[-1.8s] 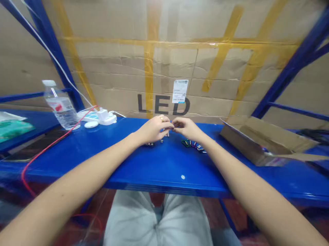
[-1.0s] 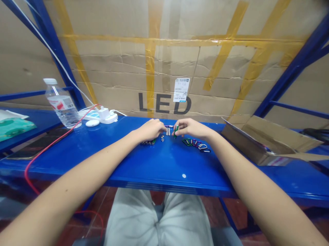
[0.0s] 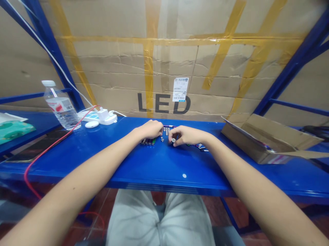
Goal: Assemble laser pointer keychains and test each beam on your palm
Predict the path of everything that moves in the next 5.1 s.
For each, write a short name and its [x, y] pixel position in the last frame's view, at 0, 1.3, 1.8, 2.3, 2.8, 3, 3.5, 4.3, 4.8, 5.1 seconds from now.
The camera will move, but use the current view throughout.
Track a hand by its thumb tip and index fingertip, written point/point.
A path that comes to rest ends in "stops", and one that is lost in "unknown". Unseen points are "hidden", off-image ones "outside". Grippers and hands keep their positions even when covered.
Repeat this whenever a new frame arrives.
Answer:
green laser pointer barrel: [173, 141] hidden [176, 132] [175, 132] [175, 134] [174, 135] stops
silver button battery: hidden [191, 155] [184, 145] [178, 137] [172, 129] [173, 132] hidden hidden hidden hidden
silver button battery: hidden hidden hidden hidden hidden hidden hidden [162, 137] [165, 135] [168, 133]
left hand: [160, 133]/[160, 135] [177, 133]/[179, 134] [188, 157]/[189, 162] [179, 152]/[180, 156] [170, 130]/[173, 130] [171, 131]/[173, 132] [172, 133]/[174, 135] [162, 128]/[169, 132] [160, 136]/[164, 140] [161, 135]/[162, 137]
right hand: [174, 146]/[171, 144] [177, 137]/[177, 135] [175, 137]/[176, 133] [178, 138]/[176, 135] [177, 140]/[177, 137] [176, 140]/[177, 137] [177, 138]/[172, 138] [174, 139]/[174, 136] [174, 142]/[171, 137] [175, 143]/[172, 139]

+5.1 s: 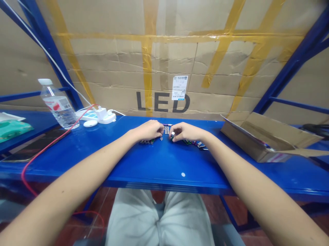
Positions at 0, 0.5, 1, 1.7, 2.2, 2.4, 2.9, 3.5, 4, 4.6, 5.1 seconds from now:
green laser pointer barrel: [173, 136] [172, 134] [172, 135] [172, 135] [172, 135] [172, 135] [172, 135] [174, 130] [168, 120] [162, 117] [164, 122]
silver pointer end cap: [161, 139] [161, 139] [161, 139] [161, 139] [161, 139] [161, 139] [161, 139] [161, 139] [161, 139] [163, 137] [170, 122]
left hand: [160, 134]/[161, 136] [170, 129]/[172, 130] [170, 131]/[173, 132] [171, 132]/[173, 134] [172, 131]/[174, 132] [173, 132]/[176, 132] [172, 131]/[175, 132] [163, 137]/[164, 137] [170, 122]/[168, 122] [165, 118]/[166, 116] [168, 123]/[169, 122]
right hand: [173, 141]/[170, 138] [173, 140]/[173, 137] [173, 140]/[173, 137] [173, 140]/[173, 136] [173, 140]/[172, 137] [173, 139]/[173, 137] [174, 139]/[172, 137] [173, 134]/[174, 132] [166, 127]/[167, 126] [165, 135]/[164, 137] [171, 121]/[171, 121]

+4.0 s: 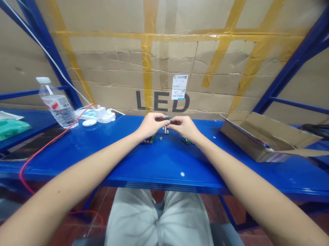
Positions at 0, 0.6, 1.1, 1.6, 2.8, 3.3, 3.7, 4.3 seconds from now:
green laser pointer barrel: [168, 119] [162, 116] [164, 122] [165, 122] [168, 126] stops
silver pointer end cap: [161, 138] [162, 136] [170, 122] [169, 122] [173, 126] stops
left hand: [170, 121]/[168, 121] [165, 118]/[166, 116] [168, 123]/[169, 121] [168, 121]/[169, 125] [171, 125]/[170, 127] stops
right hand: [166, 127]/[167, 126] [165, 135]/[163, 137] [170, 120]/[171, 121] [172, 122]/[170, 125] [172, 128]/[178, 131] [173, 126]/[179, 129] stops

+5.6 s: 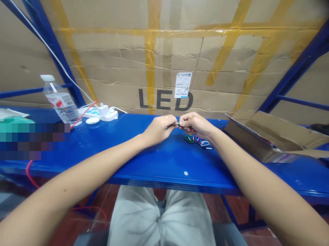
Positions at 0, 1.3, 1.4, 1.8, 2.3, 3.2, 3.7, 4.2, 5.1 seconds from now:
green laser pointer barrel: [172, 125] [173, 124] [173, 125] [171, 125] [174, 125] [162, 119] [168, 120] [167, 120] [171, 123]
silver pointer end cap: [178, 124] [178, 124] [178, 125] [178, 125] [178, 125] [166, 112] [173, 119] [173, 119] hidden
green carabiner clip: [188, 139] [188, 139] [188, 139] [188, 139] [188, 139] [181, 129] [177, 124] [176, 122] hidden
left hand: [175, 124]/[175, 128] [175, 123]/[176, 125] [176, 125]/[175, 127] [176, 126]/[176, 128] [175, 126]/[175, 131] [165, 113]/[166, 111] [176, 123]/[175, 120] [174, 122]/[173, 123] [175, 123]/[175, 122]
right hand: [180, 126]/[183, 127] [178, 125]/[183, 128] [178, 126]/[183, 129] [181, 128]/[183, 127] [180, 128]/[182, 128] [183, 140]/[185, 140] [173, 125]/[177, 124] [175, 122]/[179, 126] [179, 119]/[173, 122]

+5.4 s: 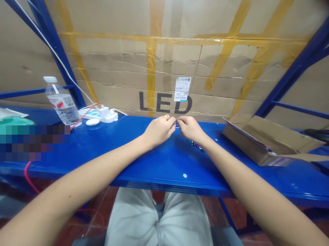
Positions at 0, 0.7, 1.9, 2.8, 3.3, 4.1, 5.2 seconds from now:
left hand: [174, 125]/[173, 124] [170, 119]/[170, 118] [158, 101]/[171, 113] [152, 101]/[170, 110] [153, 102]/[171, 111] stops

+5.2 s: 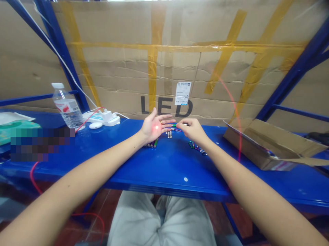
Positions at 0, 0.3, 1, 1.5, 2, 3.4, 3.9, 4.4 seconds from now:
left hand: [156, 107]/[173, 115] [156, 107]/[173, 116] [156, 106]/[172, 115] [175, 127]/[175, 124] [167, 124]/[168, 124] [169, 126]/[173, 127] [160, 126]/[162, 127] [156, 136]/[157, 138]
right hand: [178, 125]/[178, 129] [176, 124]/[178, 129] [175, 124]/[177, 130] [174, 125]/[174, 131] [178, 127]/[180, 125] [180, 127]/[175, 127] [174, 126]/[173, 129] [160, 142]/[154, 144]

